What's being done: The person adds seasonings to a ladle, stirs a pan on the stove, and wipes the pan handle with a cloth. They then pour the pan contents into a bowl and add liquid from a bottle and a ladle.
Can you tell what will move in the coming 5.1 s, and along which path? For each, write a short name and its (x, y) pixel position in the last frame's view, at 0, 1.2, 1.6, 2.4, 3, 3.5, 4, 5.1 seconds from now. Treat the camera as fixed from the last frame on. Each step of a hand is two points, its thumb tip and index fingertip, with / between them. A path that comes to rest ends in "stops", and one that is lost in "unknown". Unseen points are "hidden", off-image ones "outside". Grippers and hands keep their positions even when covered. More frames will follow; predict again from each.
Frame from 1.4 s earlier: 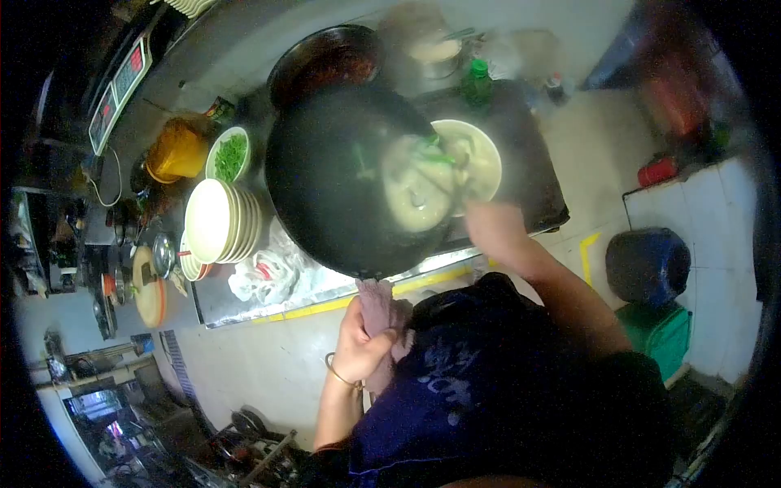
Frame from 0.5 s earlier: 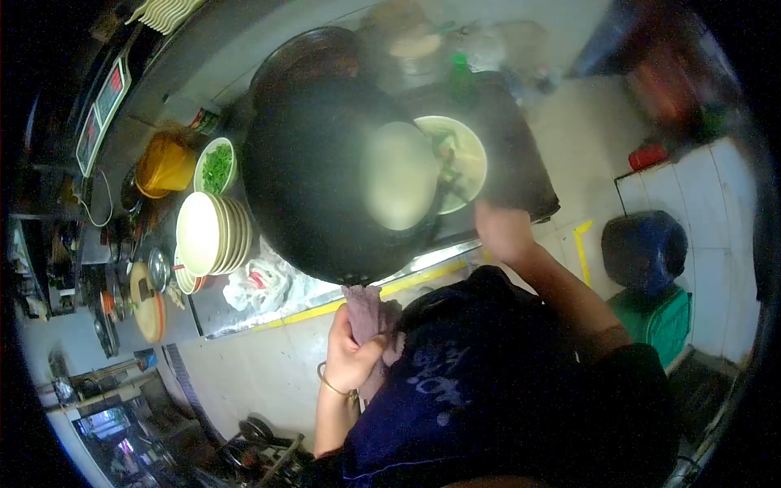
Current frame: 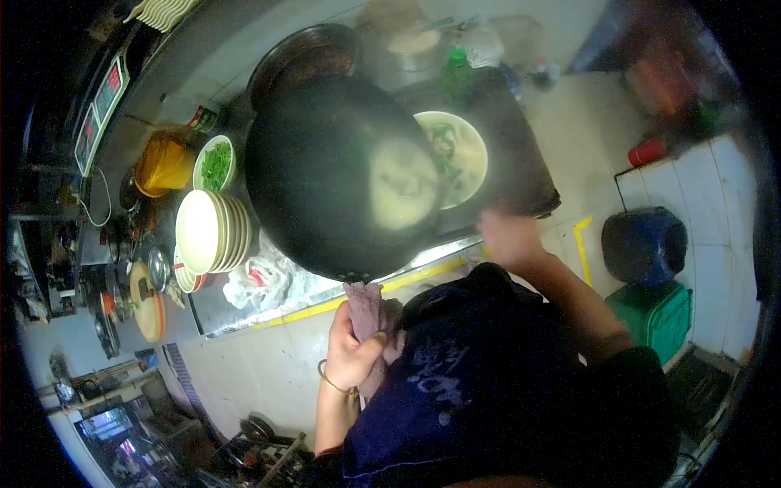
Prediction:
long-handled wok ladle: (444, 198) (451, 176) (439, 200) (454, 175) (458, 172) (451, 173) (443, 186) (451, 173)
right hand: (485, 228)/(491, 224) (493, 219)/(498, 213) (481, 237)/(487, 231) (497, 215)/(503, 215) (500, 222)/(506, 218) (480, 209)/(486, 209) (474, 220)/(479, 216) (489, 224)/(493, 220)

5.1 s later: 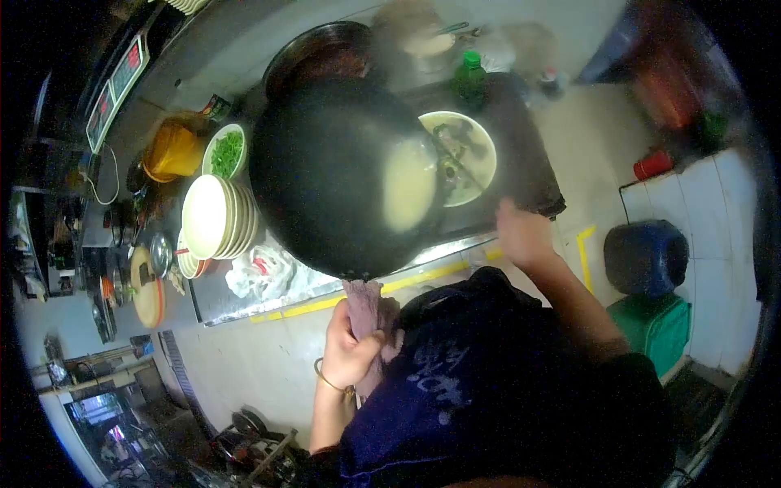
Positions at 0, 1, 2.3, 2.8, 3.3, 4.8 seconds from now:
black wok: (345, 178) (347, 180) (346, 180) (346, 191) (317, 214) (330, 160)
mauve cloth: (369, 328) (369, 329) (370, 329) (366, 339) (350, 360) (363, 308)
long-handled wok ladle: (461, 170) (458, 185) (459, 191) (482, 167) hidden hidden
left hand: (379, 335)/(374, 299) (381, 334)/(376, 298) (377, 338)/(373, 295) (369, 347)/(365, 301) (353, 378)/(351, 323) (373, 312)/(367, 272)
right hand: (497, 223)/(501, 219) (498, 230)/(503, 222) (502, 233)/(505, 225) (527, 209)/(529, 206) (501, 209)/(501, 168) (486, 241)/(477, 223)

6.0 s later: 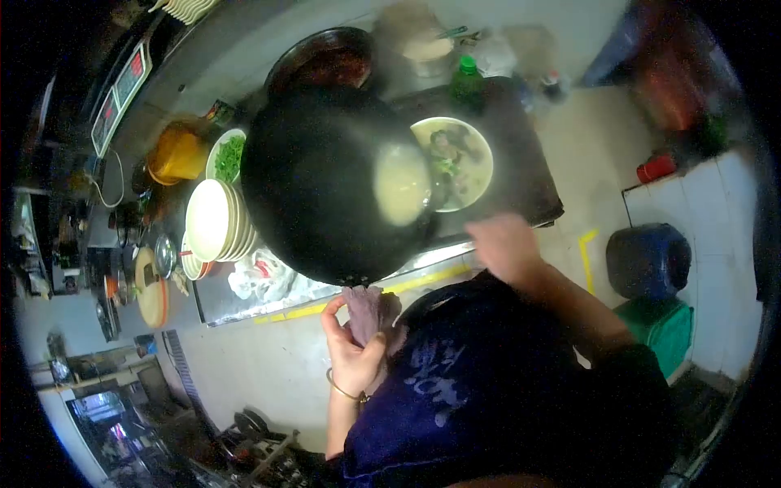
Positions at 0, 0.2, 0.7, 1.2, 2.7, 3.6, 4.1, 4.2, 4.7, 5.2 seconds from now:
black wok: (338, 185) (336, 188) (333, 194) (345, 195) (684, 270) (674, 328) (674, 328) (674, 328) hidden hidden
mauve cloth: (371, 327) (370, 328) (370, 332) (372, 340) (669, 281) (656, 340) (644, 332) (621, 322) (453, 337) (385, 297)
green plastic bottle: (466, 82) (466, 82) (466, 82) (466, 82) (466, 82) (466, 82) (466, 82) (466, 82) (466, 82) (410, 106)
left hand: (380, 332)/(343, 297) (378, 335)/(343, 299) (378, 338)/(343, 301) (375, 354)/(350, 313) (682, 278)/(681, 275) (669, 336)/(662, 338) (659, 333)/(657, 331) (634, 334)/(631, 328) (452, 341)/(442, 327) (382, 289)/(365, 284)
right hand: (477, 246)/(469, 231) (471, 253)/(460, 239) (489, 243)/(481, 227) (538, 261)/(535, 246) (702, 323)/(705, 320) (678, 354)/(687, 347) (653, 345)/(653, 332) (630, 336)/(628, 328) (516, 267)/(509, 254) (410, 131)/(428, 98)

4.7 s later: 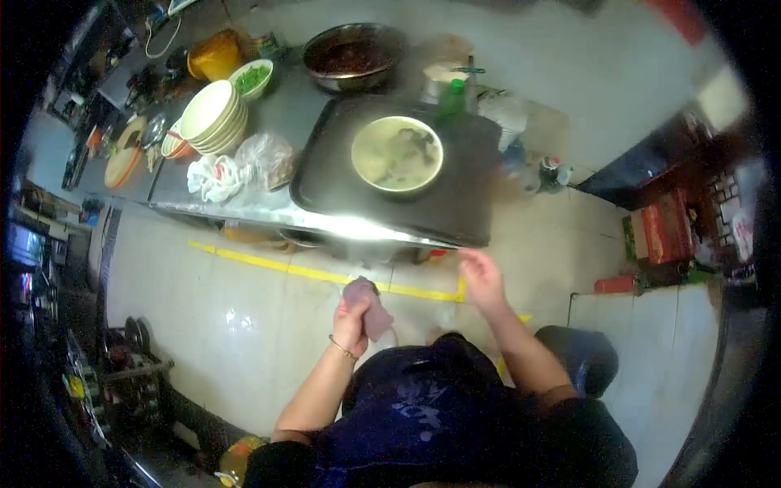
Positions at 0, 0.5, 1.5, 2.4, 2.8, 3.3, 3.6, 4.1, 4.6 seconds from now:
mauve cloth: (369, 307) (331, 234) (328, 141) (321, 151) stops
green plastic bottle: (451, 104) (447, 93) (445, 124) (454, 117) (459, 96) (444, 94) stops
small steel ladle: hidden hidden (339, 60) (339, 60) (339, 60) (323, 63) (340, 54) (357, 44) (376, 48)
left hand: (368, 300)/(366, 286) (335, 217)/(323, 206) (330, 138)/(334, 128) (331, 188)/(318, 162) (323, 184)/(312, 157) (288, 185)/(276, 167) (279, 198)/(267, 183) (297, 173)/(297, 164) (309, 197)/(308, 189)
right hand: (462, 266)/(462, 252) (436, 118)/(466, 106) (455, 164)/(470, 139) (459, 130)/(457, 126) (449, 112)/(465, 93) (330, 73)/(326, 59) (338, 42)/(345, 50) (372, 59)/(366, 48) (407, 40)/(401, 45)

